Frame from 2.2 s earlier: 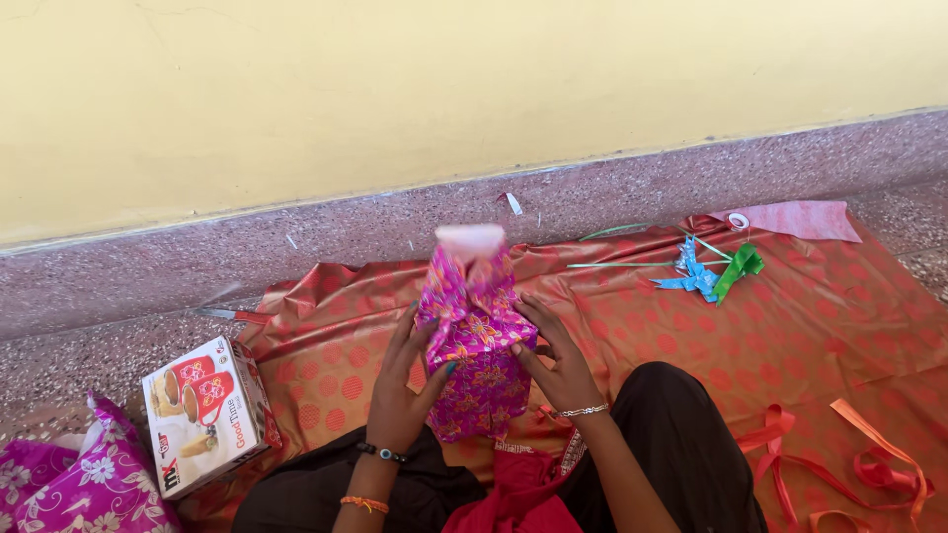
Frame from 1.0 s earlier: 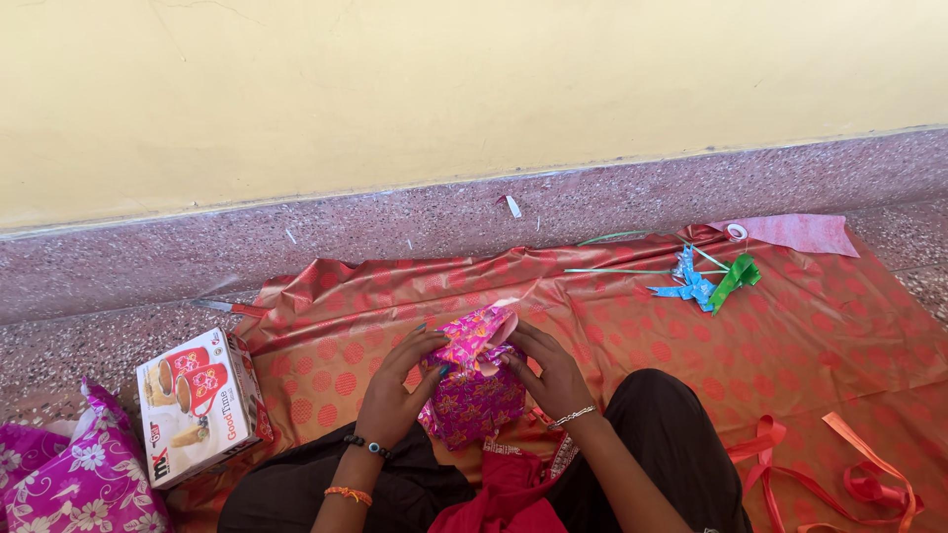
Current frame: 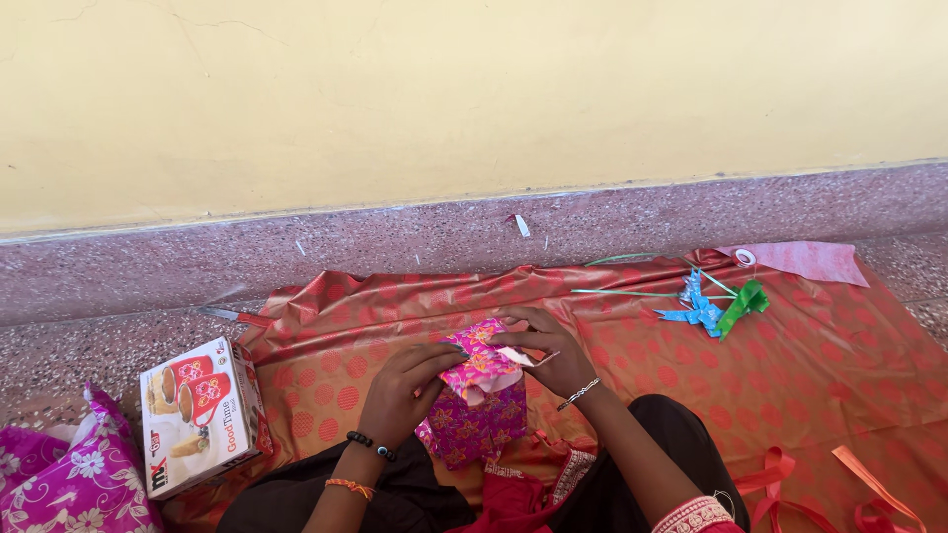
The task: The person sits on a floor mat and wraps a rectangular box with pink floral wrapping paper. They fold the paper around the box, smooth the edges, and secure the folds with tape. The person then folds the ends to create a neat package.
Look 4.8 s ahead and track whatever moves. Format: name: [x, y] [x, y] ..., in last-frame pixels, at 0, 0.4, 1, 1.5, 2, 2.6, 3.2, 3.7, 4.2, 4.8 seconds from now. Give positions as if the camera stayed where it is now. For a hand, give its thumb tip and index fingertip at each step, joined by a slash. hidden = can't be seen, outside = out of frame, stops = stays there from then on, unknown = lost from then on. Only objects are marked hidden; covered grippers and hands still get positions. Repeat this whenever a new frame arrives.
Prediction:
crumpled white tape strip: [517, 357] [515, 350] [512, 340] [502, 349] [500, 348] [498, 351] [499, 364] [502, 387] [494, 378] [500, 363]
left hand: [443, 381]/[460, 355] [444, 365]/[459, 343] [437, 364]/[466, 351] [442, 361]/[468, 350] [440, 383]/[458, 346] [444, 354]/[448, 331] [446, 380]/[465, 344] [449, 387]/[473, 364] [447, 384]/[469, 357] [453, 376]/[476, 352]
right hand: [503, 357]/[491, 339] [504, 361]/[491, 332] [530, 334]/[502, 333] [506, 361]/[487, 312] [510, 351]/[491, 320] [508, 352]/[489, 319] [505, 354]/[503, 345] [512, 372]/[506, 366] [508, 369]/[505, 358] [510, 352]/[509, 346]

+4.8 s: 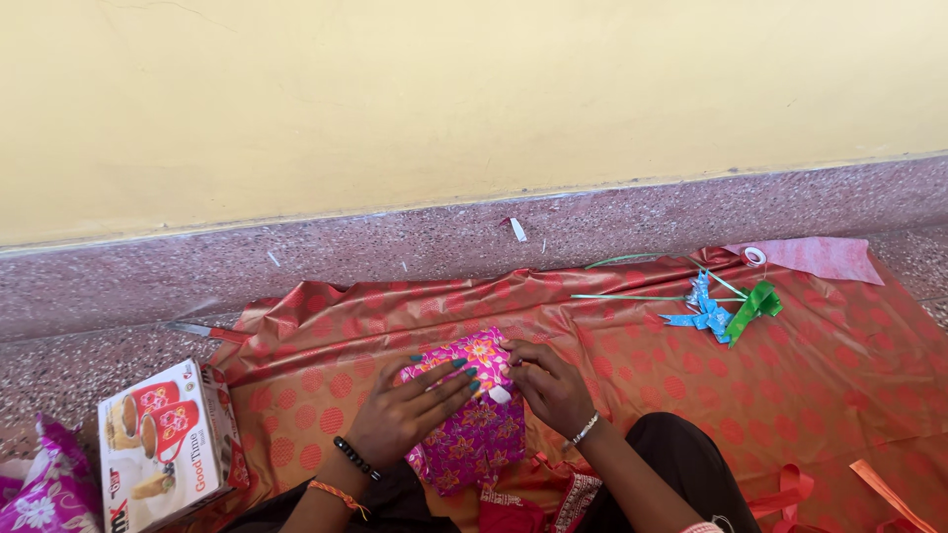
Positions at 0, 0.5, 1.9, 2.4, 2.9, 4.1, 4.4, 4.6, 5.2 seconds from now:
box wrapped in pink floral paper: [467, 412] [465, 406] [464, 400] [466, 397] [467, 401] [472, 384] [474, 387] [477, 384] [481, 381]
crumpled white tape strip: [499, 394] [474, 355] [379, 388] [360, 386] hidden hidden hidden hidden hidden
left hand: [447, 411]/[472, 384] [426, 365]/[447, 344] [376, 433]/[365, 411] [374, 428]/[362, 410] [361, 433]/[349, 419] [442, 464]/[420, 407] [416, 439]/[399, 414] [419, 434]/[402, 405] [426, 437]/[407, 393]
right hand: [510, 378]/[509, 373] [510, 380]/[527, 348] [420, 447]/[408, 399] [420, 445]/[397, 414] [420, 447]/[410, 394] [606, 375]/[604, 353] [452, 404]/[442, 379] [441, 399]/[426, 368] [441, 399]/[427, 371]

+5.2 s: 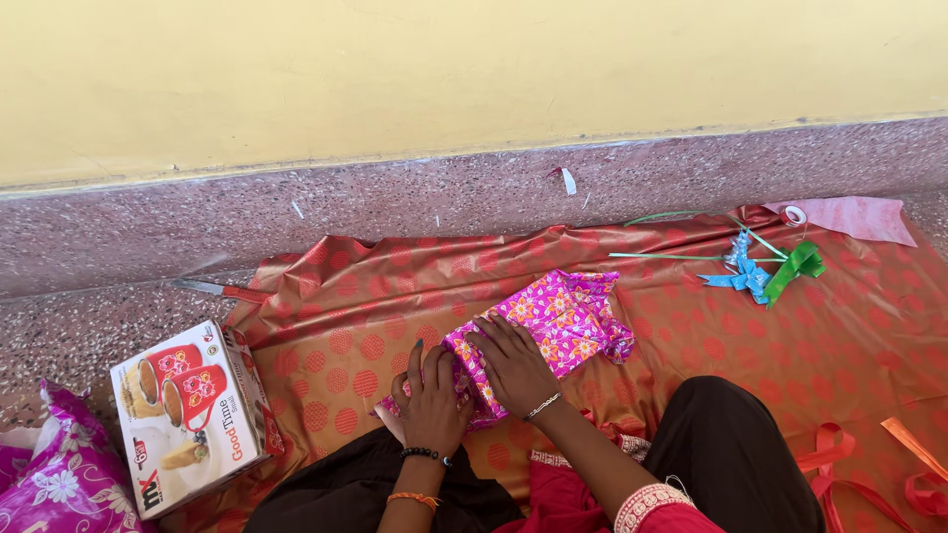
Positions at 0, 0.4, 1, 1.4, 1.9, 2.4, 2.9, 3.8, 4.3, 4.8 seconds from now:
box wrapped in pink floral paper: [530, 343] [532, 342] [524, 345] [517, 340] [513, 348] [517, 346] [516, 353] [517, 367] [506, 367] [502, 363]
left hand: [467, 399]/[447, 356] [453, 391]/[446, 376] [383, 390]/[377, 373] [366, 397]/[367, 384] [385, 416]/[398, 395] [387, 418]/[398, 408] [382, 395]/[357, 377] [376, 387]/[369, 387] [389, 373]/[371, 366] [393, 377]/[379, 368]
right hand: [485, 361]/[470, 333] [486, 362]/[471, 334] [482, 357]/[469, 330] [456, 396]/[448, 382] [421, 463]/[428, 419] [411, 464]/[422, 415] [500, 387]/[501, 357] [468, 368]/[446, 322] [400, 340]/[368, 331] [396, 341]/[393, 341]

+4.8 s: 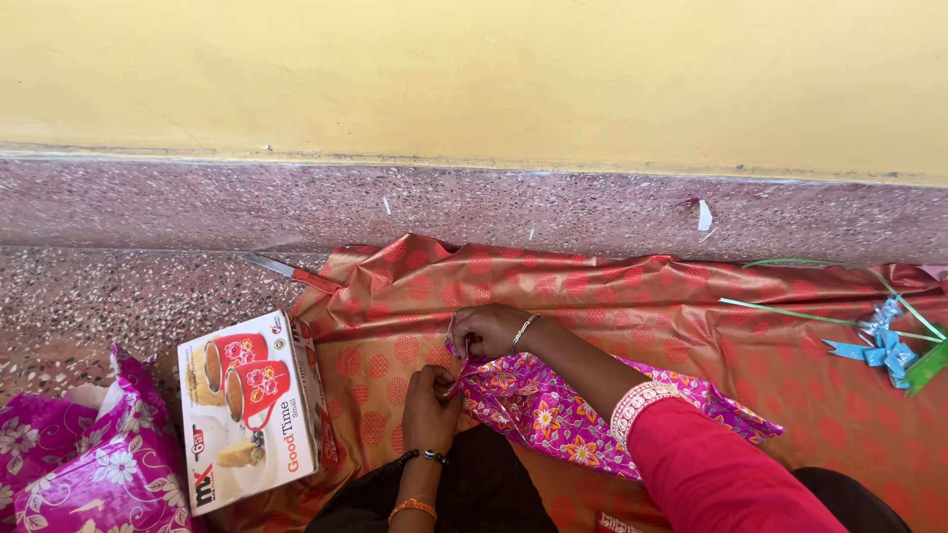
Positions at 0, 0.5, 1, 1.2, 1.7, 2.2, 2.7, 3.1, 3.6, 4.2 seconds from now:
box wrapped in pink floral paper: [595, 412] [593, 409] [591, 402] [589, 400] [597, 399] [619, 409] [633, 418] [636, 424] [625, 415] [626, 420]
crumpled white tape strip: hidden hidden hidden hidden hidden [523, 336] [526, 338] [528, 340] [525, 342] [540, 351]
left hand: [460, 394]/[447, 382] [458, 378]/[451, 363] [472, 372]/[465, 356] [471, 363]/[454, 353] [470, 359]/[459, 357] [514, 372]/[503, 362] [526, 380]/[509, 364] [527, 393]/[518, 377] [522, 420]/[525, 386] [530, 432]/[508, 398]
right hand: [469, 356]/[466, 355] [477, 333]/[467, 336] [491, 339]/[476, 333] [483, 332]/[477, 333] [510, 354]/[505, 297] [523, 420]/[540, 337] [535, 418]/[546, 338] [528, 351]/[534, 349] [531, 349]/[536, 348] [541, 358]/[543, 321]

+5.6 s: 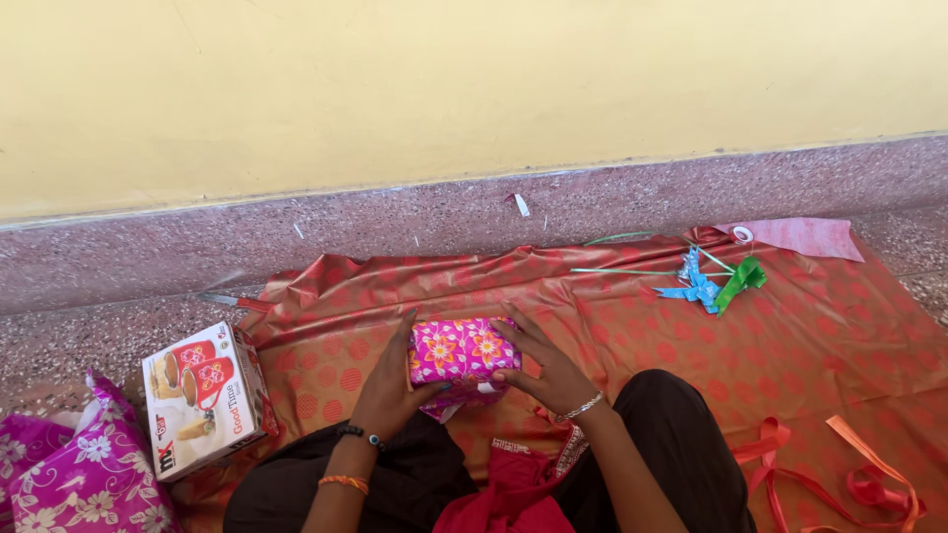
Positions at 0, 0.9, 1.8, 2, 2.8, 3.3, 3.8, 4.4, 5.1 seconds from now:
box wrapped in pink floral paper: [465, 363] [463, 350] [458, 347] stops
crumpled white tape strip: [484, 386] [480, 366] [479, 369] [484, 373] [479, 357] [480, 352] [478, 337] [489, 334] [492, 356]
left hand: [447, 386]/[410, 311] [458, 359]/[433, 298] [452, 347]/[427, 288] stops
right hand: [496, 379]/[494, 321] [489, 363]/[485, 305] [484, 377]/[490, 375] [491, 380]/[500, 371] [489, 357]/[489, 350] [484, 356]/[490, 348] [483, 338]/[493, 346] [496, 354]/[488, 338] [487, 364]/[513, 331]

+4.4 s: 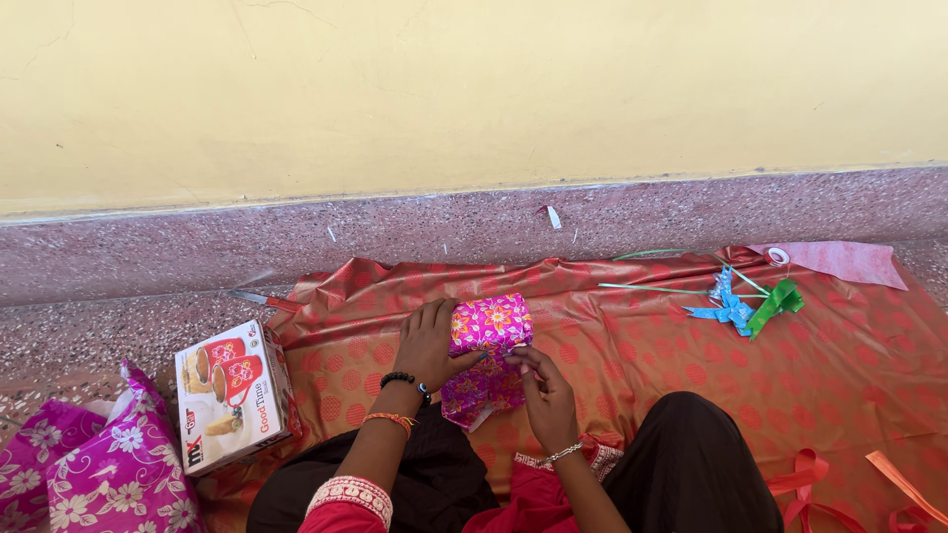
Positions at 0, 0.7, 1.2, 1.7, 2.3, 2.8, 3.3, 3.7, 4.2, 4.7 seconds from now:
white tape strip: [554, 218] [554, 218] [554, 218] [554, 218] [557, 221] [553, 312] [511, 354] [513, 357] [513, 349] [510, 358]
crumpled white tape strip: [518, 346] [520, 368] [525, 368] hidden hidden hidden hidden hidden hidden hidden
right hand: [525, 367]/[517, 350] [514, 376]/[543, 344] [526, 370]/[531, 363] [582, 336]/[587, 314] [561, 218]/[559, 228] [561, 320]/[557, 320] [513, 358]/[511, 357] [528, 351]/[510, 352] [532, 350]/[541, 319] [507, 350]/[530, 307]

